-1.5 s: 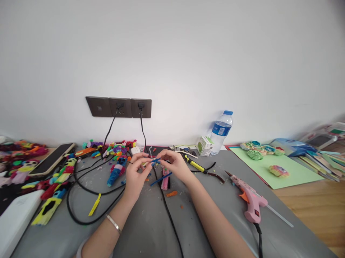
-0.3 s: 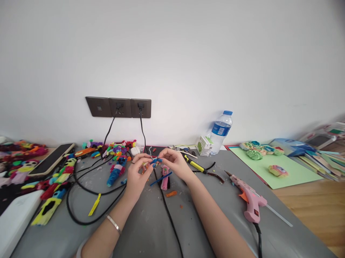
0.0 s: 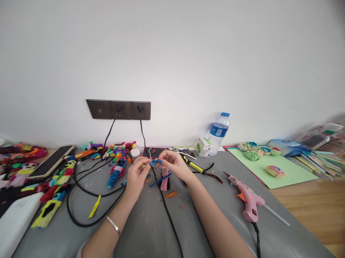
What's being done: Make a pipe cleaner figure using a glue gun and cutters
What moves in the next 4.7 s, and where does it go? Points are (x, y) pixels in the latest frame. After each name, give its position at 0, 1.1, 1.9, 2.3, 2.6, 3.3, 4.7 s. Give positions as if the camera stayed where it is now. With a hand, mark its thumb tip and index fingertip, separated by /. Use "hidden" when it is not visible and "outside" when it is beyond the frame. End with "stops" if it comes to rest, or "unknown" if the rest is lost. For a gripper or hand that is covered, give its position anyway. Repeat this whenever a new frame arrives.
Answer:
pink glue gun: (248, 197) (248, 198) (195, 152) (177, 159) (173, 161) (175, 160) (179, 160)
short blue pipe cleaner piece: (153, 163) (158, 166) (152, 160) (148, 158) (148, 158) (149, 158) (150, 159)
left hand: (150, 163)/(153, 162) (155, 168)/(158, 165) (149, 160)/(151, 158) (146, 158)/(147, 157) (146, 158)/(146, 157) (146, 158)/(147, 157) (148, 159)/(149, 158)
right hand: (159, 161)/(160, 161) (242, 202)/(250, 220) (190, 160)/(186, 166) (175, 168)/(175, 175) (171, 170)/(178, 180) (171, 170)/(178, 179) (175, 174)/(181, 180)

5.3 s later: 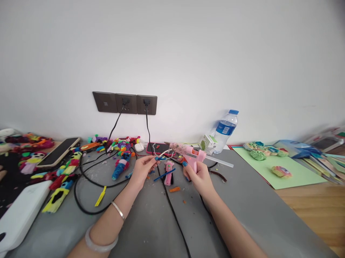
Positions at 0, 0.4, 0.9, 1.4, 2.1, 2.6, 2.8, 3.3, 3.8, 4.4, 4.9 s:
pink glue gun: (189, 153) (194, 152) (206, 146) (265, 173) (243, 186) (247, 186) stops
yellow and black pliers: (200, 164) (200, 164) (200, 164) (200, 164) (200, 164) (186, 163) (204, 176) (230, 195) (179, 164) (176, 166) (176, 167)
short blue pipe cleaner piece: (160, 158) (162, 160) (160, 159) (159, 157) (158, 158) (159, 158) (159, 157) (159, 158) (154, 152) (153, 151) (155, 154)
left hand: (159, 158)/(159, 159) (160, 159)/(161, 160) (159, 158)/(159, 158) (159, 159)/(157, 158) (158, 159)/(156, 157) (160, 160)/(156, 159) (159, 159)/(157, 158) (160, 159)/(157, 158) (154, 155)/(153, 153) (153, 154)/(151, 152) (155, 156)/(154, 154)
right hand: (182, 163)/(187, 173) (185, 163)/(187, 169) (196, 154)/(193, 159) (254, 171)/(256, 189) (246, 177)/(254, 194) (184, 167)/(190, 155) (206, 179)/(208, 167) (221, 200)/(213, 180) (186, 173)/(184, 157) (181, 173)/(177, 158) (180, 173)/(176, 160)

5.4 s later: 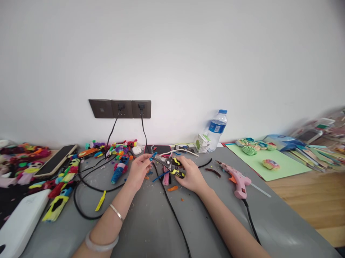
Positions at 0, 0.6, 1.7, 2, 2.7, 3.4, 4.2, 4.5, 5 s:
yellow and black pliers: (172, 166) (172, 166) (178, 161) (175, 163) (183, 158) (168, 154) (168, 159) stops
short blue pipe cleaner piece: (154, 156) (154, 156) (164, 145) (160, 149) (171, 139) (151, 140) (150, 148) stops
left hand: (153, 158)/(152, 156) (153, 158)/(151, 157) (149, 155)/(153, 159) (162, 164)/(163, 156) (140, 152)/(139, 157) (143, 151)/(148, 156) (151, 158)/(150, 167) (155, 161)/(149, 171) (151, 159)/(156, 162)
right hand: (178, 173)/(173, 162) (177, 174)/(172, 163) (180, 170)/(177, 162) (178, 171)/(175, 164) (181, 165)/(179, 160) (171, 161)/(168, 152) (170, 166)/(169, 161) stops

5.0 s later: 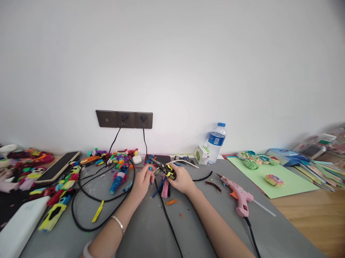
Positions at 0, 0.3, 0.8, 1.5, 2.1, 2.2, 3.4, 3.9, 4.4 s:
yellow and black pliers: (167, 170) (167, 170) (167, 171) (165, 172) (165, 172) (165, 172) (172, 164) (169, 166) (168, 167)
short blue pipe cleaner piece: (150, 159) (150, 159) (150, 160) (147, 164) (146, 164) (146, 164) (160, 148) (155, 152) (154, 153)

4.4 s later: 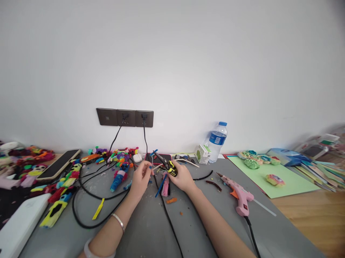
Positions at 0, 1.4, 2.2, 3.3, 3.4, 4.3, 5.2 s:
short blue pipe cleaner piece: (154, 152) (149, 160) stops
left hand: (151, 167)/(152, 167) (148, 162)/(147, 163) stops

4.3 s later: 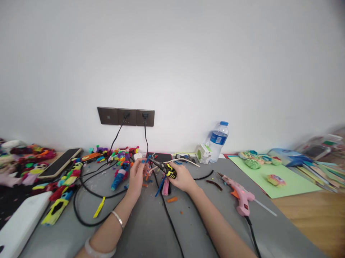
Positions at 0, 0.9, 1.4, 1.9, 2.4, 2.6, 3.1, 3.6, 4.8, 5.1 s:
yellow and black pliers: (167, 169) (167, 169) (166, 169) (176, 158) (187, 155) (186, 155) (178, 155) (175, 161) stops
short blue pipe cleaner piece: (147, 160) (147, 161) (147, 161) (153, 163) (174, 202) (174, 203) (173, 204) (173, 204) (173, 204) (174, 207)
long blue pipe cleaner: (161, 186) (161, 186) (161, 186) (161, 186) hidden hidden hidden hidden (182, 160) (180, 161)
left hand: (145, 161)/(146, 162) (147, 162)/(147, 162) (148, 162)/(148, 162) (152, 166)/(152, 167) (167, 201)/(166, 205) (168, 206)/(165, 206) (162, 188)/(159, 189) (159, 186)/(162, 183) (171, 202)/(171, 203) (169, 205)/(170, 207)
right hand: (169, 177)/(164, 167) (169, 177)/(164, 167) (169, 177)/(165, 169) (175, 166)/(175, 159) (182, 160)/(183, 156) (182, 161)/(182, 157) (177, 164)/(179, 155) (175, 168)/(178, 156) (183, 154)/(181, 160) (180, 155)/(182, 160)

